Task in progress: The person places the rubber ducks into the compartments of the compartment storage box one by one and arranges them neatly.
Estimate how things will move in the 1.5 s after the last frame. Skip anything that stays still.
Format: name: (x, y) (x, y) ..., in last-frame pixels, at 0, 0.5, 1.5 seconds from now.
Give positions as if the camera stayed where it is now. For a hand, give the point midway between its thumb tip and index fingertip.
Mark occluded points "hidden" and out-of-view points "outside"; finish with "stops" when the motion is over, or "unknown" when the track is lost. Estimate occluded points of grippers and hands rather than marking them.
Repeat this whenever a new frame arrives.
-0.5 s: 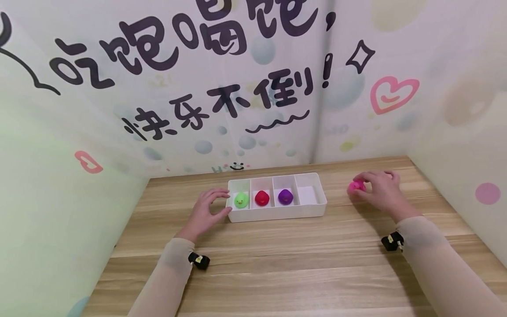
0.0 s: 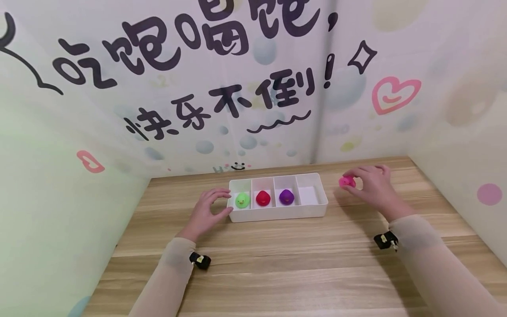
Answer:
pink rubber duck: (347, 182) (332, 181) (310, 188)
right hand: (342, 183) (328, 182) (306, 191)

